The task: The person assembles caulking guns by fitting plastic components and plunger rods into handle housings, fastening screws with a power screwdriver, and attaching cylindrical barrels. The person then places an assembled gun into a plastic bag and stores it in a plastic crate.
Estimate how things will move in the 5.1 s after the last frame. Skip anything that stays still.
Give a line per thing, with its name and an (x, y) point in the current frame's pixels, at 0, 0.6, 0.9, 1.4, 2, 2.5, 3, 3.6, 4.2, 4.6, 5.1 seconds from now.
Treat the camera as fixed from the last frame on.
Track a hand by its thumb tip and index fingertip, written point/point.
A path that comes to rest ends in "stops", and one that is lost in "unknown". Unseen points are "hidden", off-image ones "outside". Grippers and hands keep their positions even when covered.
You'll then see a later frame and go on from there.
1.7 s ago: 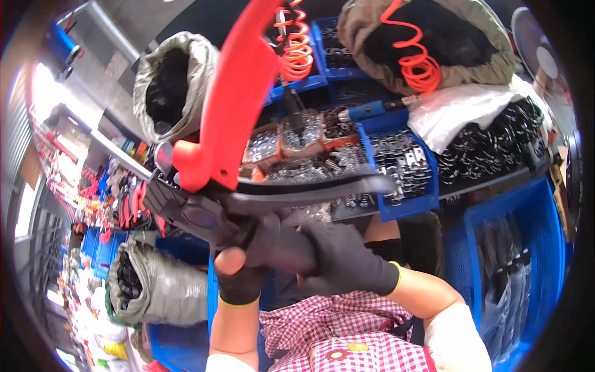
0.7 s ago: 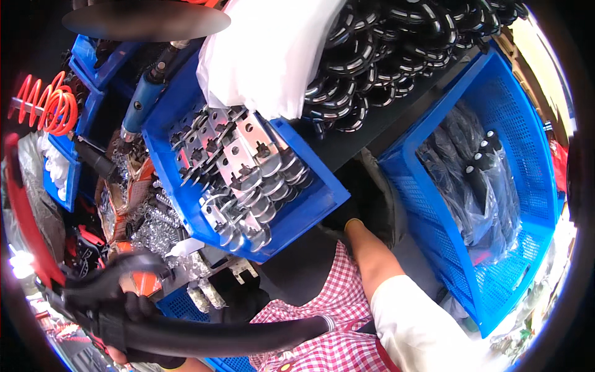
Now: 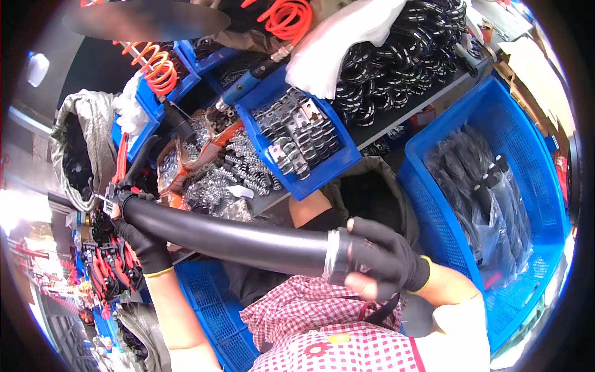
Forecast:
assembled caulking gun with black barrel: (153, 219) (124, 233) (110, 255) (238, 303) (245, 279) (336, 194) (508, 172) (364, 277) (375, 191) (430, 159) (465, 147)
black barrel end cap: (342, 258) (362, 266) (309, 276) hidden hidden (215, 366) (425, 263) hidden hidden hidden (444, 347)
translucent plastic bag: hidden hidden hidden hidden hidden hidden hidden outside hidden outside (423, 43)
left hand: (112, 205)/(131, 190) (97, 221)/(118, 199) (100, 308)/(90, 229) (216, 348)/(238, 289) (239, 326)/(231, 267) (321, 191)/(298, 127) (288, 78)/(277, 78) outside unknown
right hand: (345, 278)/(348, 268) (342, 292)/(341, 253) (304, 261)/(290, 268) (296, 326)/(264, 313) (371, 203)/(355, 208) (317, 287)/(362, 225) (480, 206)/(484, 158) (381, 298)/(397, 251) (361, 258)/(411, 186) (390, 258)/(454, 168) (399, 224)/(379, 129)

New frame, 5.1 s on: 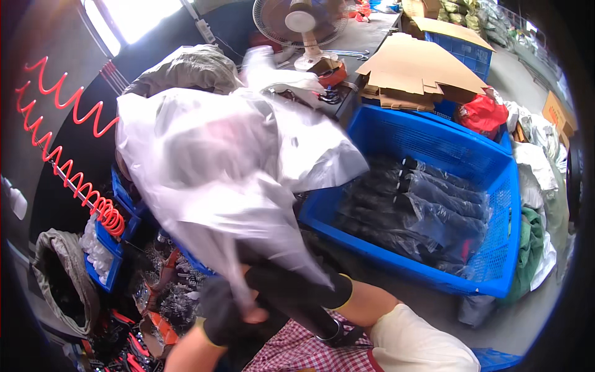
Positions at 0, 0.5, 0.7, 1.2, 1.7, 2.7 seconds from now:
assembled caulking gun with black barrel: (256, 223) (269, 218) (270, 213) (266, 240) (246, 247) (422, 227)
black barrel end cap: (335, 337) (304, 351) (309, 353) hidden hidden (368, 221)
translucent plastic bag: (232, 167) (267, 169) (276, 178) (284, 208) (252, 213) (418, 236)
left hand: (255, 294)/(236, 283) (273, 261)/(268, 238) (262, 261)/(260, 240) (229, 268)/(263, 245) (265, 300)/(276, 284) (324, 301)/(317, 280)
right hand: (212, 275)/(209, 239) (217, 225)/(215, 199) (221, 185)/(222, 166) (283, 208)/(278, 185) (317, 283)/(292, 246) (445, 226)/(443, 217)

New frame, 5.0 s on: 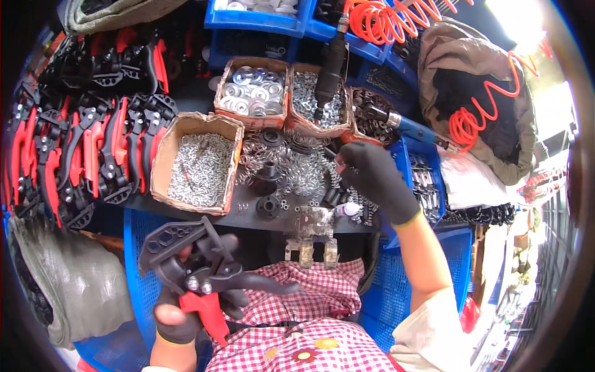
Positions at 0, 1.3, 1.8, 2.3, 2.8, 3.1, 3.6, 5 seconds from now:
black and red handle housing: (200, 270) (302, 230) (352, 219) (425, 243) (433, 260) (446, 266) (423, 290) (387, 148)
metal release plate: hidden hidden hidden hidden (419, 254) (429, 259) (401, 286) (413, 172)
left hand: (185, 312)/(199, 237) (294, 231)/(297, 217) (330, 246)/(313, 218) (390, 280)/(366, 238) (408, 247)/(405, 235) (422, 267)/(409, 240) (408, 294)/(400, 267) (401, 188)/(404, 155)
right hand: (339, 179)/(339, 172) (329, 149)/(333, 145) (331, 244)/(354, 220) (401, 167)/(397, 154) (418, 270)/(428, 259) (422, 282)/(437, 268) (461, 201)/(469, 196) (416, 319)/(421, 308)

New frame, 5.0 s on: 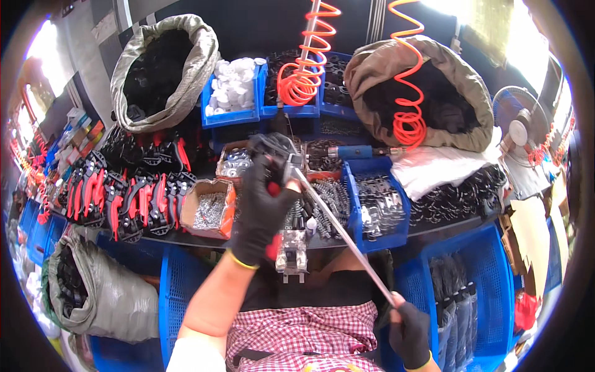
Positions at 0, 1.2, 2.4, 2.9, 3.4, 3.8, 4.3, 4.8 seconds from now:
black and red handle housing: (274, 163) (251, 140) (199, 232) (289, 272) (278, 256) stops
hooked metal plunger rod: (346, 237) (256, 194) (264, 265) (293, 269) hidden hidden hidden hidden
left hand: (289, 181)/(277, 161) (249, 168)/(241, 130) (226, 255)/(217, 234) (307, 310)/(309, 304) (195, 288)/(194, 274) (74, 282)/(71, 277) (67, 287)/(59, 281) (213, 281)/(195, 250)
right hand: (394, 311)/(394, 297) (260, 141)/(255, 133) (276, 281)/(282, 281) (313, 286)/(312, 287) (312, 197)/(316, 188) (297, 248)/(300, 241) (281, 228)/(282, 215) (300, 249)/(299, 248)

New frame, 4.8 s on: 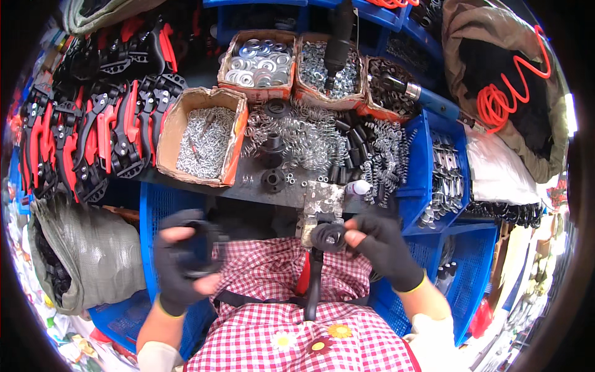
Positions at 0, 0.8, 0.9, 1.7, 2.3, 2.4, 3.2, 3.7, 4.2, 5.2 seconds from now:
black plastic barrel socket cup: (197, 249) (334, 237) stops
black threaded plastic plug: (272, 180) (273, 181) (271, 180) (300, 207) (329, 199) (335, 194) (338, 195) (338, 196) (332, 201) (315, 244)
small white glue bottle: (359, 188) (368, 195) (366, 195) (355, 255) (375, 210) (379, 212) (391, 221) (392, 225) (392, 226) (359, 188)
left hand: (218, 282)/(185, 228) (290, 204)/(271, 175) (284, 196)/(267, 171) (307, 224)/(301, 189) (332, 216)/(311, 189) (333, 210)/(321, 187) (332, 208)/(333, 200) (349, 215)/(324, 189) (303, 189)/(341, 204) (322, 263)/(305, 228)
right hand: (345, 231)/(342, 225) (355, 202)/(369, 193) (355, 203)/(368, 194) (349, 267)/(354, 248) (370, 219)/(376, 192) (372, 220)/(383, 197) (370, 225)/(393, 208) (372, 229)/(392, 214) (369, 230)/(390, 212) (357, 200)/(363, 174)

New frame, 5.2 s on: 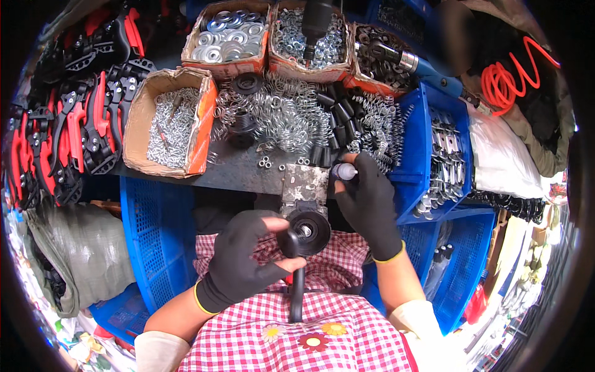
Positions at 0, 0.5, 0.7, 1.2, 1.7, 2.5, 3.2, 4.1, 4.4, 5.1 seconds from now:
black and red handle housing: (300, 256) (300, 256) (300, 256) (300, 256) (300, 256) (288, 265) (294, 269) (304, 259) (299, 257) (301, 249)
hooked metal plunger rod: (306, 230) hidden hidden hidden hidden hidden hidden (306, 245) (298, 255) (322, 253)
black threaded plastic plug: (290, 243) (308, 235) (306, 232) hidden hidden hidden hidden (307, 234) (303, 237) (311, 237)
blue pneumatic angle screwdriver: (435, 78) (428, 67) (455, 72) (368, 280) (372, 263) (376, 264) (359, 283) (462, 112) stops
left hand: (300, 261)/(279, 222) (304, 248)/(320, 227) (303, 246)/(314, 223) (320, 258)/(314, 218) (322, 253)/(303, 203) (327, 259)/(299, 201) (330, 253)/(308, 218) (326, 245)/(303, 209) (322, 246)/(300, 212) (309, 220)/(319, 175)
right hand: (342, 185)/(349, 156) (405, 68)/(400, 54) (434, 67)/(437, 51) (342, 294)/(358, 264) (353, 276)/(360, 254) (349, 279)/(360, 252) (335, 302)/(339, 269) (329, 245)/(330, 235) (324, 248)/(326, 239) (281, 45)/(279, 40)

